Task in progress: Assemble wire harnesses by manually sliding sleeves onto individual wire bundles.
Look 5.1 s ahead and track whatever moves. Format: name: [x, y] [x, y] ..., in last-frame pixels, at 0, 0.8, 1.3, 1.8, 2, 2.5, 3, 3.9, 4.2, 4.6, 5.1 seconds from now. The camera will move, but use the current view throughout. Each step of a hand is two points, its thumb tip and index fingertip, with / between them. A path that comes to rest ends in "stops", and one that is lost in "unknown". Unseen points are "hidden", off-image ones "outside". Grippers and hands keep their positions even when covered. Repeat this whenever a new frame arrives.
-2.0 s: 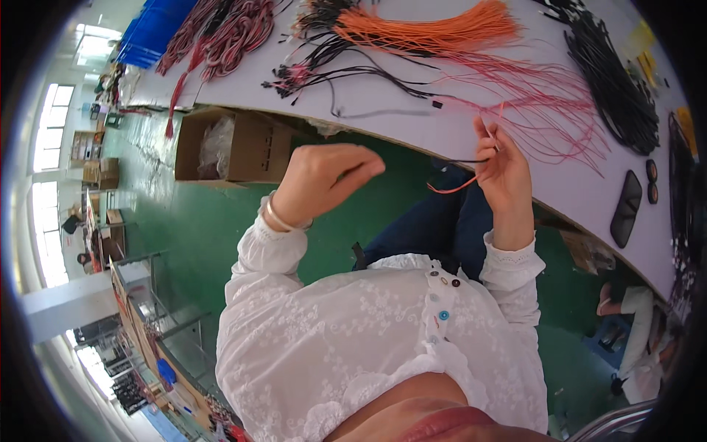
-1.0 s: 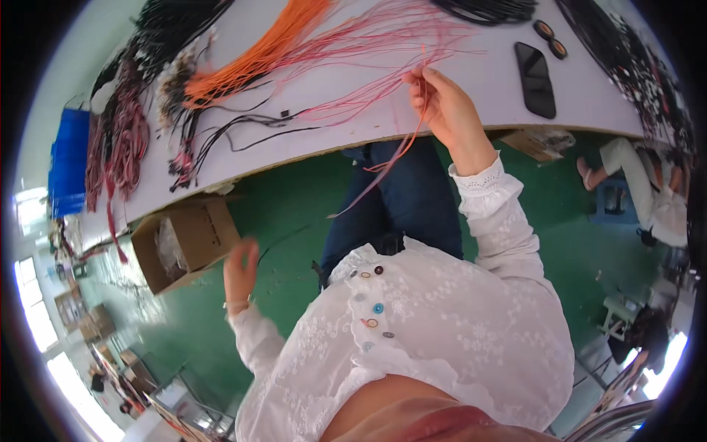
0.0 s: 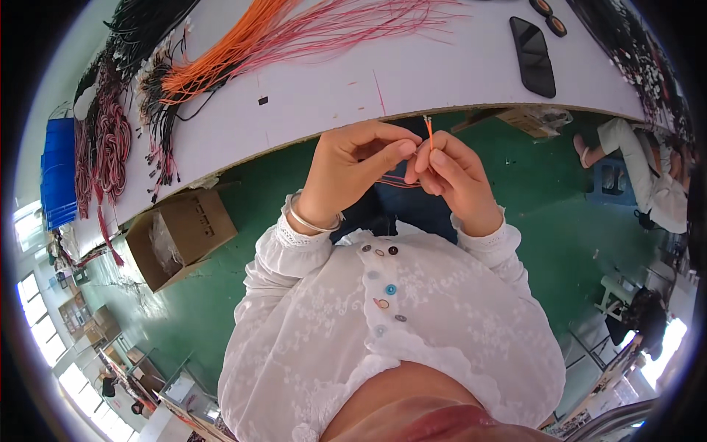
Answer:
orange and pink wire bundle: [411, 177] [416, 165] [430, 156] [476, 148] [478, 149] [476, 144] [385, 177] [385, 183] [380, 181] stops
black tubing sleeve: hidden hidden hidden hidden hidden [456, 139] [362, 164] [359, 191] [355, 188] [354, 188] [353, 194]
left hand: [405, 148]/[415, 138] [401, 145]/[411, 125] [412, 136]/[422, 125] [477, 13]/[481, 7] outside [399, 164]/[407, 144] [354, 177]/[366, 148] [352, 198]/[364, 175] [347, 196]/[361, 175] [346, 196]/[360, 176] [348, 201]/[359, 181]
right hand: [437, 150]/[423, 166] [432, 155]/[417, 152] [442, 147]/[434, 133] [493, 121]/[488, 115] [501, 124]/[493, 120] [510, 110]/[499, 112] [407, 180]/[399, 174] [411, 189]/[400, 181] [411, 183]/[399, 178] [406, 183]/[398, 175] [407, 181]/[397, 171]

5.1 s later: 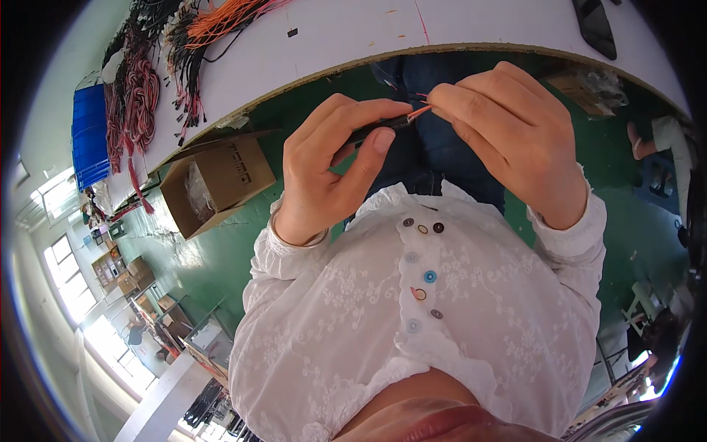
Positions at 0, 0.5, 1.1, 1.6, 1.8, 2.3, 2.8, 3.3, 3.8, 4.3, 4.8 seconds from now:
orange and pink wire bundle: [420, 112] [416, 110] [396, 96] [394, 119] [391, 97] [395, 115] [400, 107] [419, 103] [420, 93] [150, 157] [402, 122]
black tubing sleeve: [389, 124] [390, 123] [336, 113] hidden hidden hidden [389, 109] [367, 112] [367, 113] [309, 186] [388, 190]
left hand: [383, 131]/[396, 108] [391, 129]/[402, 106] [348, 111]/[350, 97] [370, 119]/[371, 109] [351, 113]/[348, 103] [374, 123]/[372, 113] [378, 120]/[376, 110] [372, 123]/[376, 105] [365, 120]/[365, 104] [150, 193]/[162, 180] [266, 191]/[246, 183]
right hand: [456, 114]/[443, 95] [424, 123]/[395, 57] [439, 95]/[441, 93] [413, 109]/[414, 99] [435, 102]/[433, 95] [418, 122]/[415, 105] [412, 117]/[410, 108] [423, 104]/[421, 99] [421, 100]/[413, 85] [442, 140]/[426, 139] [405, 136]/[389, 135]

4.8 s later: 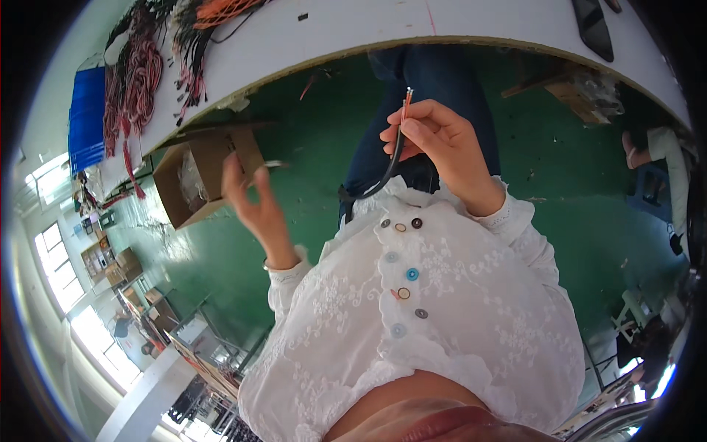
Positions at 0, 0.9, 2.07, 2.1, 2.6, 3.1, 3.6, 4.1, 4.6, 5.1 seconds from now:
orange and pink wire bundle: [407, 104] [391, 108] [458, 78] [459, 78] [454, 83] [461, 103] [466, 91] [459, 86] [466, 85] [449, 93]
black tubing sleeve: [389, 171] [398, 149] [426, 135] [427, 135] [417, 131] [416, 134] [423, 133] [420, 132] [426, 133] [421, 128]
left hand: [261, 172]/[241, 164] [379, 105]/[381, 101] [418, 152]/[416, 152] [418, 152]/[417, 152] [409, 146]/[416, 143] [405, 145]/[410, 138] [413, 150]/[414, 144] [406, 151]/[408, 145] [410, 154]/[412, 146] [429, 111]/[434, 108]
right hand: [409, 117]/[393, 117] [400, 120]/[392, 119] [466, 79]/[450, 81] [466, 80]/[449, 81] [460, 83]/[447, 76] [468, 103]/[454, 86] [483, 81]/[469, 80] [479, 81]/[455, 65] [482, 84]/[457, 80] [458, 98]/[444, 90]

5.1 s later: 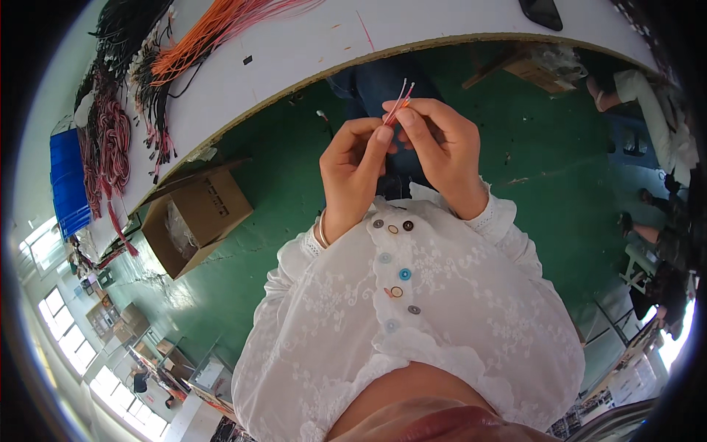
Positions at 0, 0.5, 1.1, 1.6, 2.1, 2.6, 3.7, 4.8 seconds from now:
orange and pink wire bundle: [395, 108] [384, 109] [394, 111] [392, 110] [407, 116] [531, 133] hidden hidden
black tubing sleeve: [376, 149] hidden hidden hidden [388, 139] [423, 177] outside hidden
left hand: [380, 131]/[386, 125] [371, 129]/[376, 124] [381, 135]/[383, 130] [381, 131]/[379, 127] [387, 148]/[384, 139] [380, 198]/[362, 197] [110, 4]/[108, 4] [120, 83]/[118, 80]
right hand: [403, 113]/[390, 107] [397, 111]/[390, 108] [409, 100]/[398, 100] [402, 106]/[388, 99] [427, 90]/[409, 101] [593, 88]/[597, 117] [356, 10]/[344, 24] [281, 57]/[272, 74]

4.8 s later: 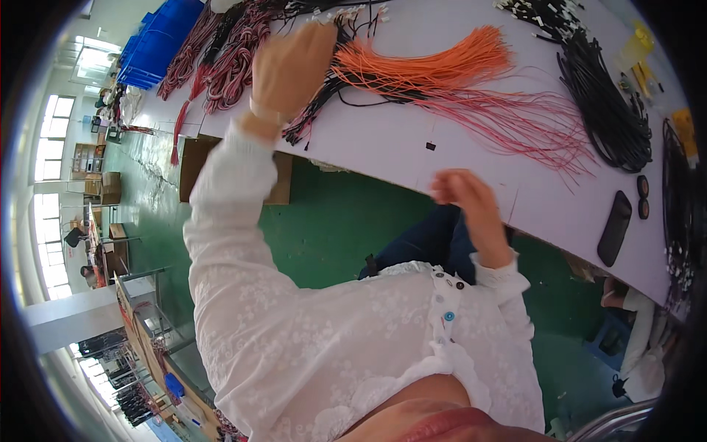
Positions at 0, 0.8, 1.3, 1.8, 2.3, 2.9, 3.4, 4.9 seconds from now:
orange and pink wire bundle: hidden [371, 214] [393, 220] [429, 241] [438, 218] [479, 229] [512, 257] [542, 265]
left hand: [325, 50]/[327, 45] [334, 288]/[338, 289] [335, 254]/[337, 246] [359, 103]/[357, 95] [387, 244]/[390, 239] [327, 267]/[329, 269] [512, 249]/[523, 235] [596, 166]/[603, 165]
right hand: [457, 174]/[436, 172] [395, 109]/[390, 124] [425, 143]/[416, 161] [455, 202]/[439, 215] [478, 173]/[464, 168] [551, 205]/[540, 204] [531, 253]/[508, 236] [568, 258]/[565, 252]

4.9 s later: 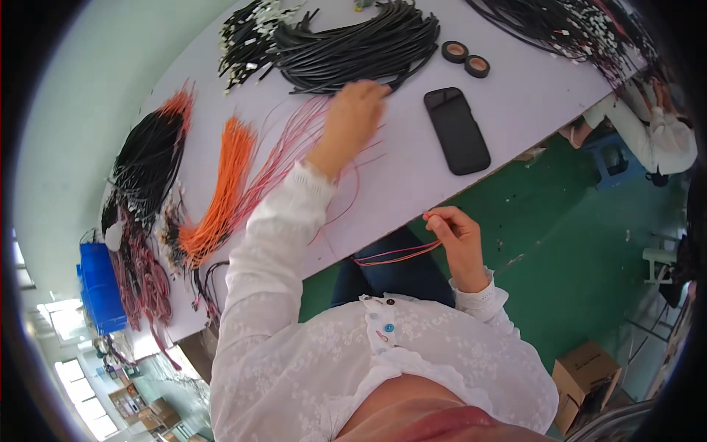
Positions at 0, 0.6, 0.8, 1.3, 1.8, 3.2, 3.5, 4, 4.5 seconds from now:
orange and pink wire bundle: [409, 253] [400, 264] [340, 304] [321, 320] [323, 326] stops
black tubing sleeve: hidden [350, 269] [325, 292] [311, 329] [314, 334] [315, 329] stops
left hand: [384, 113]/[389, 103] [358, 272]/[361, 251] [303, 297]/[316, 273] [309, 333]/[311, 321] [310, 338]/[311, 326] [309, 334]/[313, 322] stops
right hand: [431, 220]/[425, 216] [446, 219]/[436, 220] [352, 317]/[347, 317] [335, 317]/[327, 314] [336, 325]/[326, 324] [346, 324]/[324, 328] [338, 321]/[328, 323] stops

